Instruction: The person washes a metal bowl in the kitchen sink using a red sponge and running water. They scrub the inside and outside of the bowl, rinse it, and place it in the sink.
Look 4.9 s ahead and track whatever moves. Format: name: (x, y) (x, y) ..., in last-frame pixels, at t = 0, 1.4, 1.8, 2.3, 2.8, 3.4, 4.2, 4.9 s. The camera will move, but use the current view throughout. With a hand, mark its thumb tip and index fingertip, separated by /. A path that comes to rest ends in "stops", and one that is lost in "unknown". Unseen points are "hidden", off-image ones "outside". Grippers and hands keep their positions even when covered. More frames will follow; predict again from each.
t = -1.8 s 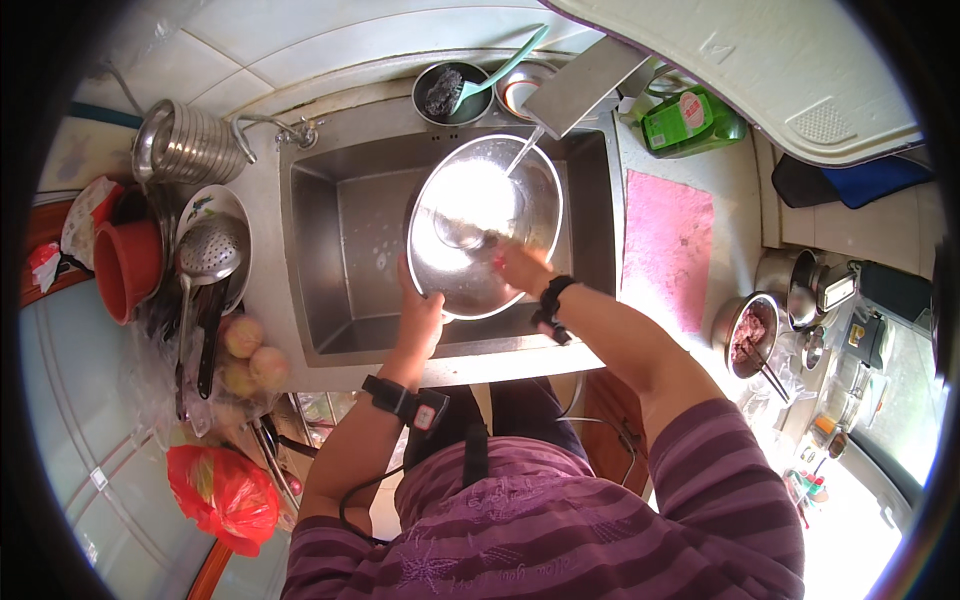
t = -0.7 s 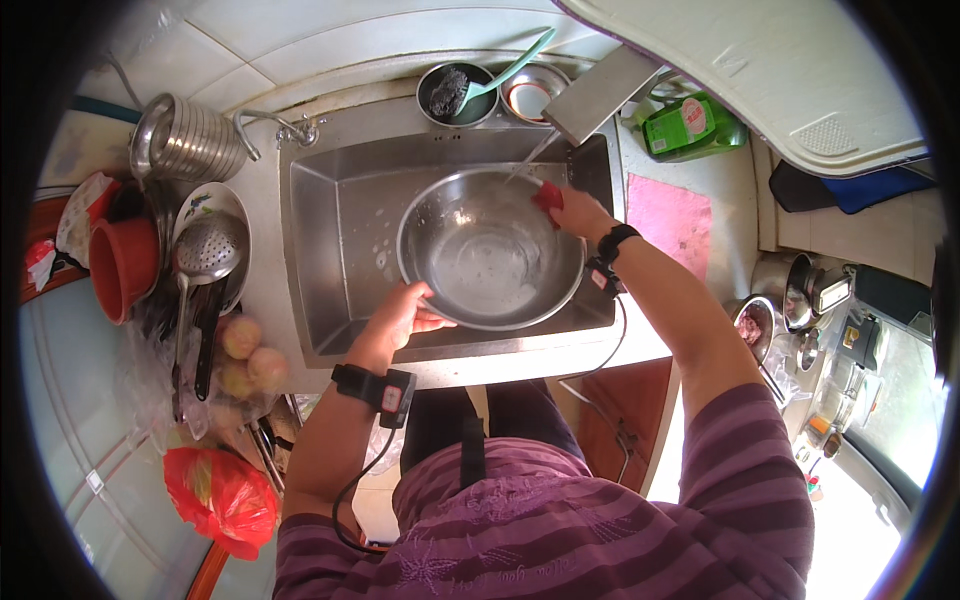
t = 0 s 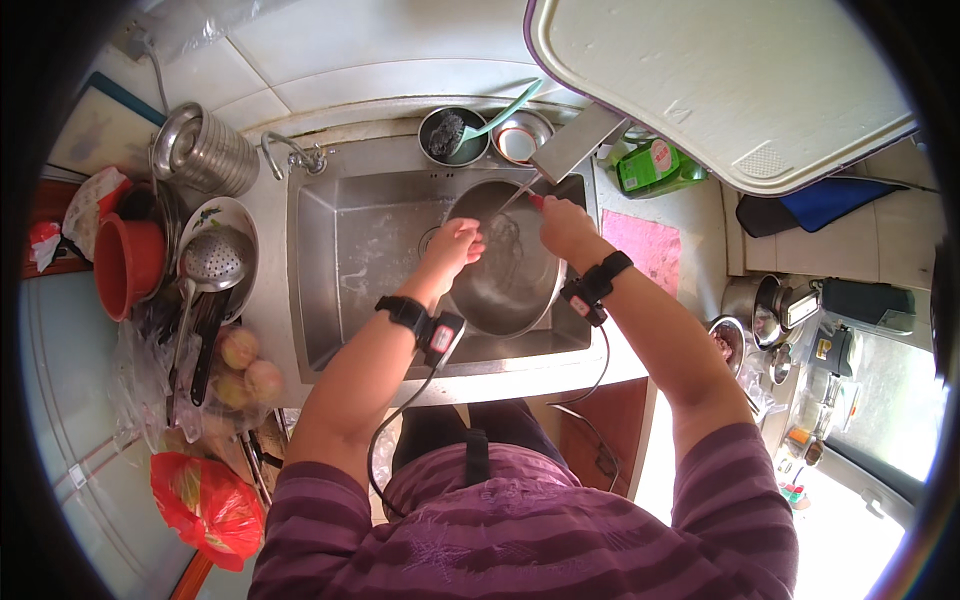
large stainless steel bowl: (506, 259) (502, 263) (498, 288) (465, 280) (440, 265) (456, 271) (468, 277) (467, 267)
red sponge: (537, 202) (550, 223) (572, 251) (527, 233) (481, 205) (477, 214) (488, 213) (530, 151)
left hand: (473, 228)/(478, 226) (405, 252)/(392, 235) (402, 271)/(393, 264) (398, 293)/(403, 298) (390, 304)/(375, 265) (408, 311)/(390, 273) (425, 315)/(406, 277) (421, 311)/(402, 271)
right hand: (552, 218)/(555, 215) (555, 237)/(560, 232) (566, 269)/(563, 275) (526, 240)/(526, 243) (478, 222)/(486, 218) (479, 219)/(473, 212) (492, 215)/(493, 212) (525, 146)/(525, 136)

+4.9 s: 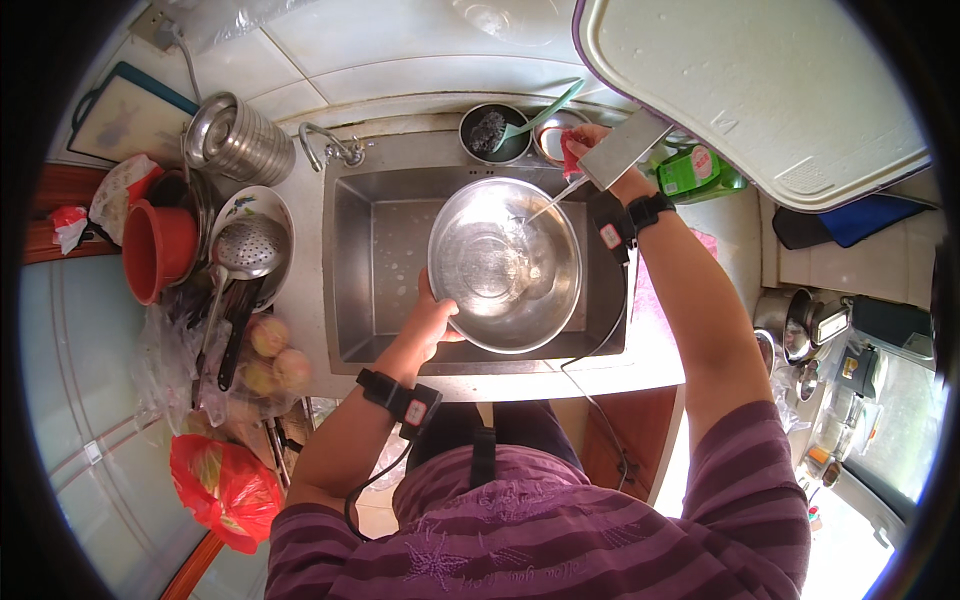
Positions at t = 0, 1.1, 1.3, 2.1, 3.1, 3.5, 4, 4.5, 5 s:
large stainless steel bowl: (504, 265) (502, 260) (496, 271) (481, 257) (549, 234) (480, 230) (483, 262) (519, 267) (512, 248)
left hand: (456, 308)/(438, 266) (440, 288)/(433, 274) (432, 287)/(426, 282) (415, 279)/(406, 262) (517, 217)/(531, 216) (431, 247)/(440, 241) (449, 268)/(452, 276) (495, 260)/(495, 268) (465, 256)/(473, 259)
right hand: (564, 146)/(564, 135) (570, 265)/(572, 270) (563, 283)/(570, 287) (549, 277)/(551, 280) (596, 267)/(599, 241) (578, 256)/(577, 236) (527, 201)/(519, 204) (518, 211)/(513, 201) (557, 276)/(556, 249)

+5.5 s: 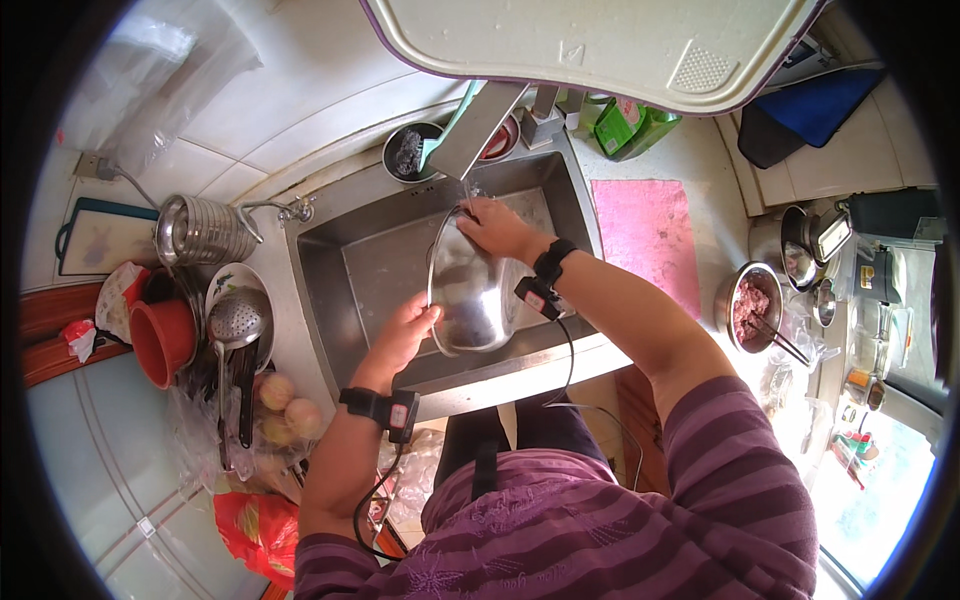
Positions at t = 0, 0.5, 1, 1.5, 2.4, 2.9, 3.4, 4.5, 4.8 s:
large stainless steel bowl: (470, 279) (478, 294) (430, 251) (417, 267) (446, 271) (497, 255) (505, 252) (509, 252) (477, 264)
left hand: (438, 309)/(444, 314) (447, 270)/(453, 270) (388, 304)/(393, 304) (353, 311)/(366, 302) (450, 313)/(450, 310) (457, 218)/(468, 225) (480, 179)/(483, 202) (409, 284)/(407, 269) (414, 302)/(411, 287)
right hand: (467, 213)/(467, 202) (448, 267)/(437, 237) (501, 244)/(504, 235) (492, 216)/(484, 229) (497, 245)/(500, 261) (563, 261)/(557, 247) (570, 261)/(567, 228) (576, 264)/(577, 228) (547, 272)/(549, 234)

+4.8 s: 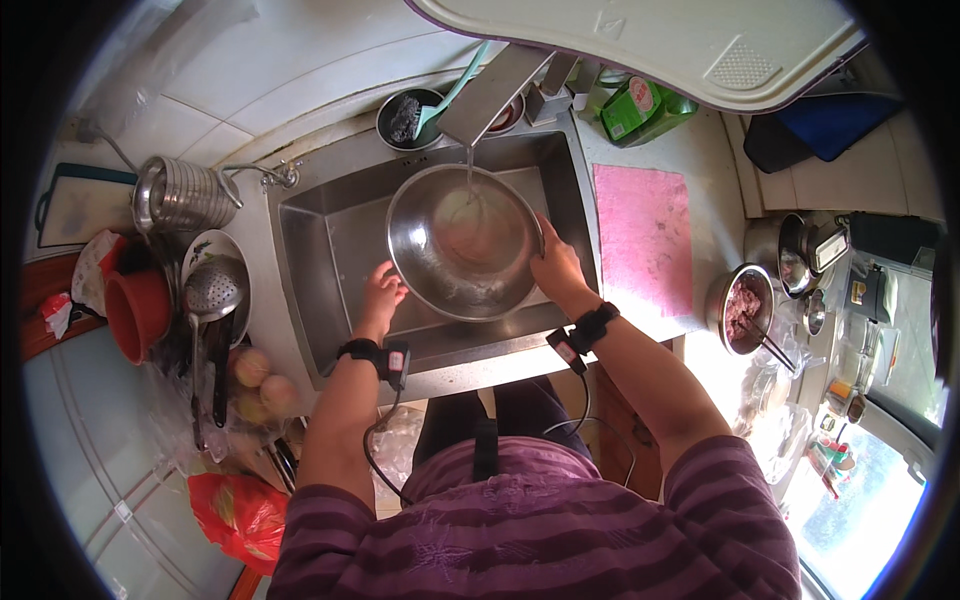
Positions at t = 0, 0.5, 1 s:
large stainless steel bowl: (465, 242) (494, 254) (510, 251)
left hand: (396, 278)/(394, 262) (427, 277)/(425, 265) (435, 267)/(436, 266)
right hand: (538, 253)/(542, 215) (560, 268)/(569, 228) (576, 259)/(579, 230)

